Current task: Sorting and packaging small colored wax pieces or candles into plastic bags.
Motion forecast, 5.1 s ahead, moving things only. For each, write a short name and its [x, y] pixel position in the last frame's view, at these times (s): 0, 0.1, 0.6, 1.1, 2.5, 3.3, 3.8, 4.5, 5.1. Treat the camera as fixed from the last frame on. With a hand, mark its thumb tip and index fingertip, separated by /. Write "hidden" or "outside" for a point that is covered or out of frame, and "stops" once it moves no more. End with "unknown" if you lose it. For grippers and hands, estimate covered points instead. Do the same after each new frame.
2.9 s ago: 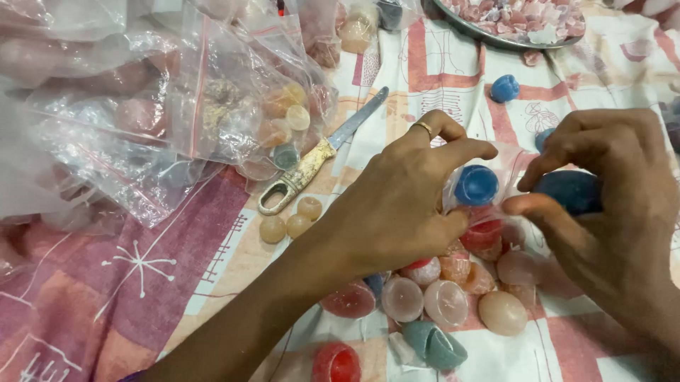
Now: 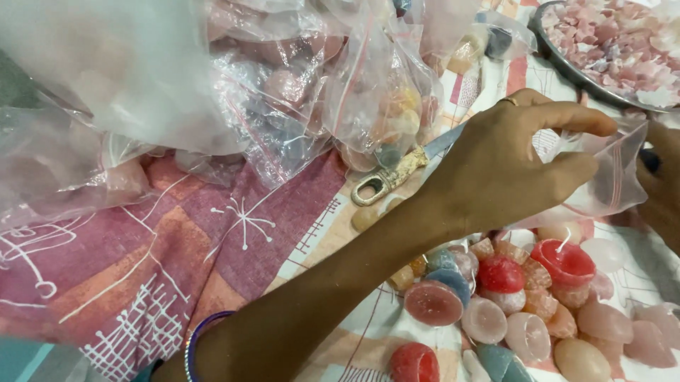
small clear zip bag for blue wax pieces: [600, 175] [604, 179] [577, 184] [570, 197] [569, 180] [532, 183] [537, 185] [546, 192] [534, 184]
blue wax cup: hidden hidden hidden hidden [512, 208] [486, 218] [505, 219] [512, 221] [508, 217]
handful of blue wax pieces: [649, 160] [653, 163] outside [619, 197] [598, 198] [558, 204] [583, 206] [594, 213] [585, 206]
left hand: [590, 168]/[603, 134] [586, 172]/[600, 138] [569, 191]/[605, 143] [572, 204]/[610, 157] [539, 130]/[562, 95] [529, 141]/[528, 131] [535, 151]/[536, 145] [548, 173]/[549, 158] [548, 161]/[543, 152]

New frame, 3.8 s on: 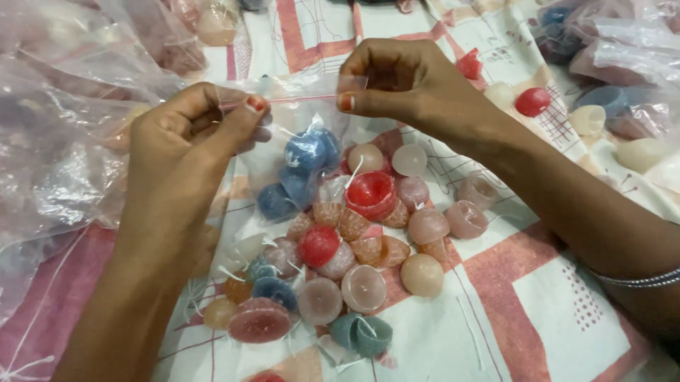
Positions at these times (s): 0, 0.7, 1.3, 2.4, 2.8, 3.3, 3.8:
small clear zip bag for blue wax pieces: [292, 143] [300, 149] [284, 146] [226, 131] [204, 112] [203, 94] [203, 94]
blue wax cup: [275, 201] [279, 201] [272, 199] [242, 189] [207, 162] [204, 157] [201, 152]
handful of blue wax pieces: [307, 161] [315, 167] [303, 164] [237, 138] [206, 119] [182, 112] [182, 112]
left hand: [258, 112]/[263, 103] [285, 130]/[283, 110] [276, 118]/[274, 108] [181, 92]/[198, 88] [154, 114]/[175, 74] [216, 102]/[235, 69] [308, 197]/[310, 177]
right hand: [344, 107]/[345, 98] [327, 131]/[323, 117] [325, 122]/[330, 117] [339, 80]/[332, 58] [366, 87]/[359, 79] [338, 140]/[323, 127] [347, 195]/[323, 181]

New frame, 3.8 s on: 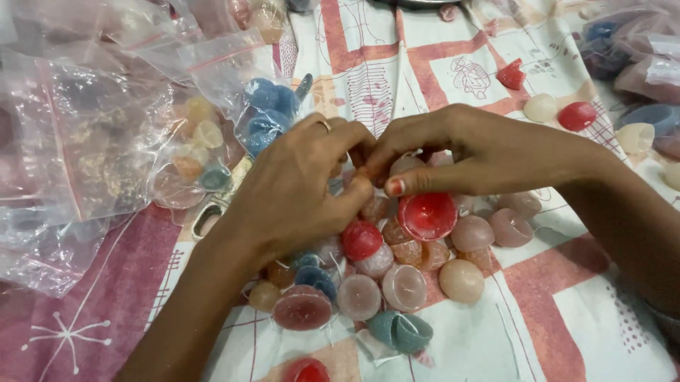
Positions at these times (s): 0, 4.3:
left hand: [356, 191]/[358, 172] [368, 184]/[380, 161]

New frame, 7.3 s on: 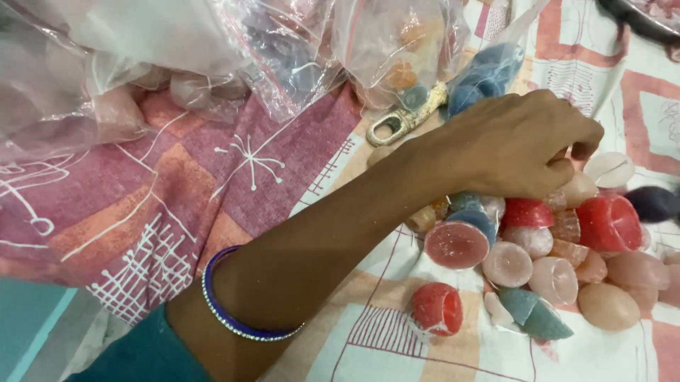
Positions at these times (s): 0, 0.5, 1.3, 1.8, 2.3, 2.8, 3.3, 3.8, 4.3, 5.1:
small clear zip bag for dark and red wax pieces: hidden [624, 108] [617, 135] [592, 151] [612, 98] [669, 102] [638, 147] outside [667, 20] [603, 170]
dark navy wax cup: [650, 204] [650, 204] outside outside outside outside hidden outside outside hidden
dark maroon wax cup: hidden hidden hidden hidden [619, 175] [619, 175] [619, 175] [619, 175] [603, 176] outside
left hand: [561, 173]/[567, 162] [595, 115]/[586, 76] [531, 192]/[549, 149] [543, 146]/[530, 144] [636, 91]/[596, 56] [631, 75]/[646, 74] [614, 136]/[648, 102] [665, 144]/[674, 116] [621, 12]/outside [616, 155]/[605, 136]

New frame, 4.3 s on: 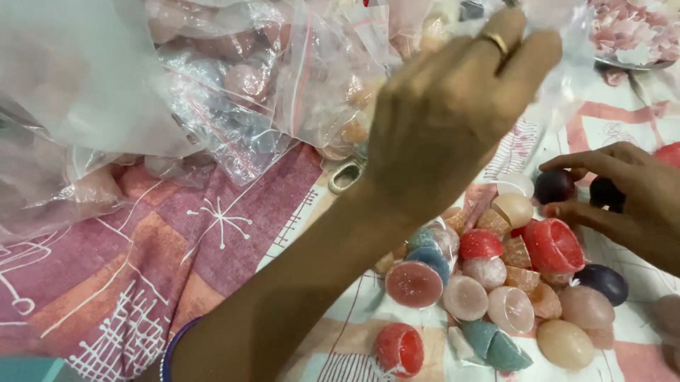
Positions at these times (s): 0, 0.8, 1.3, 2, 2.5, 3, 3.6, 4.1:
small clear zip bag for dark and red wax pieces: [552, 64] [546, 184] [541, 184] [568, 81] [584, 170] [567, 164] [563, 119] [563, 154]
dark navy wax cup: [608, 193] [646, 201] [619, 207] hidden hidden [607, 162] hidden hidden
dark navy wax cup: [601, 284] [601, 284] [601, 284] [601, 284] [601, 284] [601, 284] [598, 277] [609, 141]
dark maroon wax cup: [554, 187] [605, 173] [570, 175] outside outside hidden hidden hidden
left hand: [519, 58]/[528, 37] [548, 171]/[539, 154] [516, 145]/[535, 135] [528, 121]/[562, 55] [565, 189]/[607, 138] [554, 184]/[596, 128] [542, 113]/[589, 78] [562, 180]/[607, 116]
right hand: [555, 213]/[554, 165] [589, 199]/[597, 142] [559, 202]/[577, 141] [660, 162]/outside [643, 187]/[659, 160] [581, 191]/[635, 149] [614, 297]/[603, 260] [612, 165]/[640, 165]

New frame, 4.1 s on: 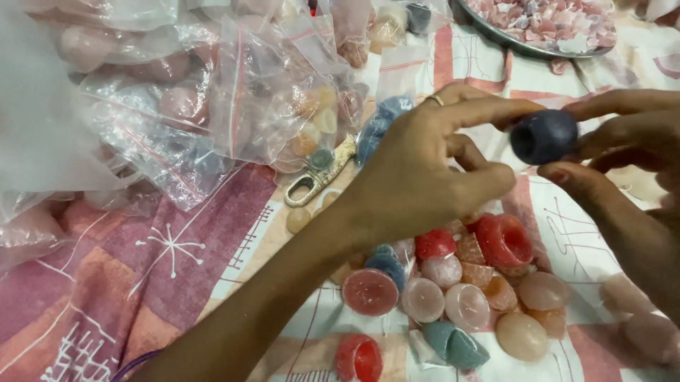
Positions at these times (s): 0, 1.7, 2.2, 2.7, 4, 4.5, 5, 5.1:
small clear zip bag for dark and red wax pieces: [499, 154] [481, 156] [479, 198] [479, 186] [483, 202] [467, 197] [493, 175] [491, 179]
red wax cup: hidden hidden hidden [572, 163] [525, 163] [497, 192] [449, 205] [448, 202]
left hand: [500, 180]/[536, 115] [491, 99]/[491, 96] [465, 208]/[490, 182] [478, 163]/[499, 132] [500, 164]/[491, 157] [482, 140]/[480, 124] [486, 120]/[483, 101] [489, 116]/[485, 99]

